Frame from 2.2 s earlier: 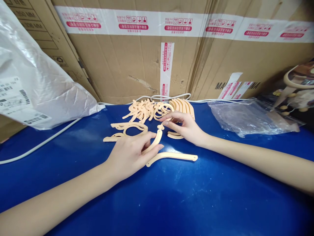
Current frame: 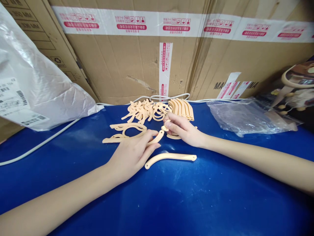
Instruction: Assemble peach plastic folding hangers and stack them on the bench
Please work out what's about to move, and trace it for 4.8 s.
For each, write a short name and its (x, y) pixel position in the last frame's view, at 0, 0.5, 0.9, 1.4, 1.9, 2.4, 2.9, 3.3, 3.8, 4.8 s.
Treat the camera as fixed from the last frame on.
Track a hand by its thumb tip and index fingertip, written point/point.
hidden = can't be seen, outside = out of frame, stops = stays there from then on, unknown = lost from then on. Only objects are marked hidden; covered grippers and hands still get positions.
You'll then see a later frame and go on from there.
peach curved hanger arm: (156, 140) (156, 141) (157, 141) (156, 139) (156, 139) (156, 140) (156, 140) (158, 141) (159, 142) (160, 144)
peach hanger hook: (167, 123) (166, 131) (167, 132) (165, 133) (164, 132) (172, 113) (174, 114) (174, 114) (174, 116) (174, 117)
left hand: (159, 144)/(158, 138) (158, 145)/(159, 139) (157, 145)/(160, 140) (155, 144)/(157, 140) (156, 144)/(157, 138) (156, 143)/(156, 138) (156, 145)/(157, 140) (159, 146)/(159, 140) (160, 146)/(159, 144) (160, 148)/(158, 149)
right hand: (165, 123)/(168, 129) (164, 125)/(169, 133) (165, 127)/(169, 136) (164, 129)/(170, 135) (163, 128)/(171, 136) (162, 129)/(171, 135) (163, 128)/(175, 134) (165, 128)/(176, 135) (165, 130)/(177, 136) (167, 133)/(176, 140)

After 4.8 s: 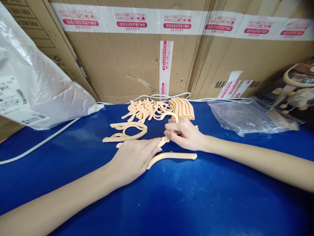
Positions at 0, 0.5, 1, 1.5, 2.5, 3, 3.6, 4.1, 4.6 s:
peach curved hanger arm: (161, 143) (162, 143) (162, 144) (160, 141) (159, 140) (154, 136) (155, 138) stops
peach hanger hook: (175, 116) (176, 117) (175, 116) (175, 112) (168, 131) (167, 131) (174, 113) (165, 133) (165, 133)
left hand: (161, 148)/(159, 149) (160, 148)/(161, 146) (162, 149)/(162, 147) (161, 147)/(163, 143) (158, 146)/(161, 144) (154, 141)/(160, 139) (154, 141)/(161, 141) (155, 142)/(161, 140) (155, 144)/(161, 140)
right hand: (167, 132)/(177, 139) (168, 133)/(177, 140) (170, 133)/(179, 139) (170, 125)/(181, 132) (167, 128)/(172, 135) (163, 138)/(170, 140) (166, 128)/(172, 135) (165, 129)/(171, 137) (164, 130)/(171, 139)

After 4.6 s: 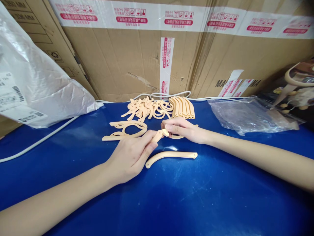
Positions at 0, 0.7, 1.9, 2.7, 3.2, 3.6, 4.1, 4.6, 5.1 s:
peach curved hanger arm: (156, 138) (158, 137) (159, 139) (159, 141) (158, 140) (160, 141) (158, 142) (157, 138) (140, 160)
peach hanger hook: (166, 132) (165, 130) (178, 112) (175, 115) (173, 117) (172, 117) (170, 118) (165, 115) (160, 121)
left hand: (155, 142)/(161, 139) (157, 143)/(159, 138) (157, 143)/(161, 140) (159, 145)/(160, 141) (162, 141)/(158, 147) (162, 140)/(159, 148) (161, 142)/(159, 150) (162, 139)/(158, 143) (159, 142)/(160, 139)
right hand: (164, 128)/(172, 137) (164, 126)/(173, 133) (167, 126)/(182, 132) (166, 131)/(178, 137) (164, 135)/(170, 141) (163, 136)/(169, 140) (162, 138)/(168, 143) (162, 132)/(161, 131) (170, 167)/(160, 165)

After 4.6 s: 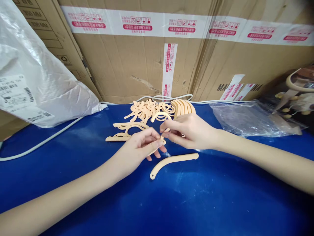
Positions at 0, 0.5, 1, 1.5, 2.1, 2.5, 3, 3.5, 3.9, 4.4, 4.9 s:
peach curved hanger arm: (161, 140) (144, 161) (141, 163) (142, 163) (143, 164) (142, 163) (141, 165) (141, 167) stops
peach hanger hook: (168, 117) (164, 124) (159, 126) (161, 124) (168, 127) (168, 129) (169, 130) (170, 130) stops
peach curved hanger arm: (173, 159) (173, 159) (171, 153) (178, 148) (181, 148) (176, 150) (177, 152) (174, 151) (174, 155) stops
left hand: (166, 141)/(162, 145) (162, 144)/(164, 141) (163, 143)/(163, 141) (163, 144)/(164, 141) (167, 143)/(171, 148) (167, 143)/(172, 145) (167, 145)/(172, 147) (167, 148)/(171, 154) (169, 151)/(171, 150) (169, 152)/(170, 150) (171, 153)/(173, 152)
right hand: (166, 134)/(164, 134) (173, 169)/(163, 166) (179, 155)/(178, 154) (183, 145)/(178, 150) (175, 154)/(175, 149) (176, 152)/(171, 144) (174, 156)/(178, 149) (174, 153)/(178, 150) (174, 158)/(181, 155) (173, 161)/(178, 155) (174, 162)/(182, 158)

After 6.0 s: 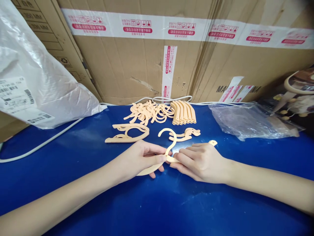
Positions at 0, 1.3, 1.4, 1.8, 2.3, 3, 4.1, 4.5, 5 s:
peach curved hanger arm: (146, 171) (147, 172) (147, 172) (153, 170) (163, 162) (162, 159) (165, 164) (168, 161) (166, 156)
peach hanger hook: (174, 134) (170, 134) (170, 134) (170, 135) (175, 135) (175, 136) (164, 134) (170, 128) (166, 138)
peach curved hanger arm: (176, 161) (177, 159) (177, 159) (179, 159) (180, 155) (183, 150) (168, 132) (172, 126) (168, 133)
left hand: (171, 157)/(176, 157) (172, 158)/(175, 163) (172, 158)/(175, 163) (170, 158)/(167, 172) (169, 160)/(166, 173) (164, 162)/(165, 166) (172, 168)/(170, 160) (167, 165)/(172, 159) (164, 158)/(167, 156)
right hand: (173, 166)/(182, 163) (175, 165)/(183, 162) (175, 165)/(183, 161) (175, 164)/(181, 160) (174, 164)/(177, 154) (173, 166)/(180, 147) (179, 155)/(170, 150) (183, 142)/(180, 143) (184, 143)/(177, 144)

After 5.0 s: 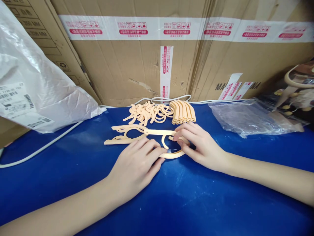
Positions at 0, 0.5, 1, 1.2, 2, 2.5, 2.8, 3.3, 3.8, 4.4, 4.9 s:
peach curved hanger arm: (164, 156) (164, 153) (185, 145) (184, 145) (185, 150) (185, 152) (185, 156) (181, 159) (176, 168) (174, 161) (172, 151)
peach hanger hook: (164, 138) (167, 139) (181, 131) (181, 132) (177, 133) (176, 132) (173, 130) (172, 136) (178, 131) (182, 133) (180, 130)
peach curved hanger arm: (166, 132) (166, 134) (178, 125) (178, 126) (175, 126) (174, 127) (174, 124) (173, 130) (181, 129) (185, 127) (183, 123)
small peach hanger clip: (180, 139) (180, 139) (180, 139) (180, 139) (174, 148) (172, 153) (172, 151) (165, 154) (162, 156) (164, 155) hidden
small peach hanger clip: (184, 133) (184, 133) (184, 133) (184, 133) (177, 141) (174, 144) (172, 145) (167, 147) (167, 147) (162, 145) (164, 152)
left hand: (163, 158)/(166, 155) (162, 156)/(165, 154) (174, 181)/(174, 146) (174, 182)/(172, 145) (173, 179)/(173, 150) (165, 165)/(173, 152) (161, 162)/(172, 154) (159, 156)/(158, 155) (154, 153)/(162, 152) (159, 149)/(159, 143) (164, 159)/(163, 152)
right hand: (182, 142)/(175, 143) (185, 138)/(177, 139) (189, 128)/(189, 125) (187, 129)/(188, 127) (185, 127)/(186, 128) (184, 131)/(179, 134) (181, 131)/(179, 132) (176, 172)/(182, 158) (175, 175)/(182, 167) (175, 166)/(178, 158) (176, 154)/(173, 149)

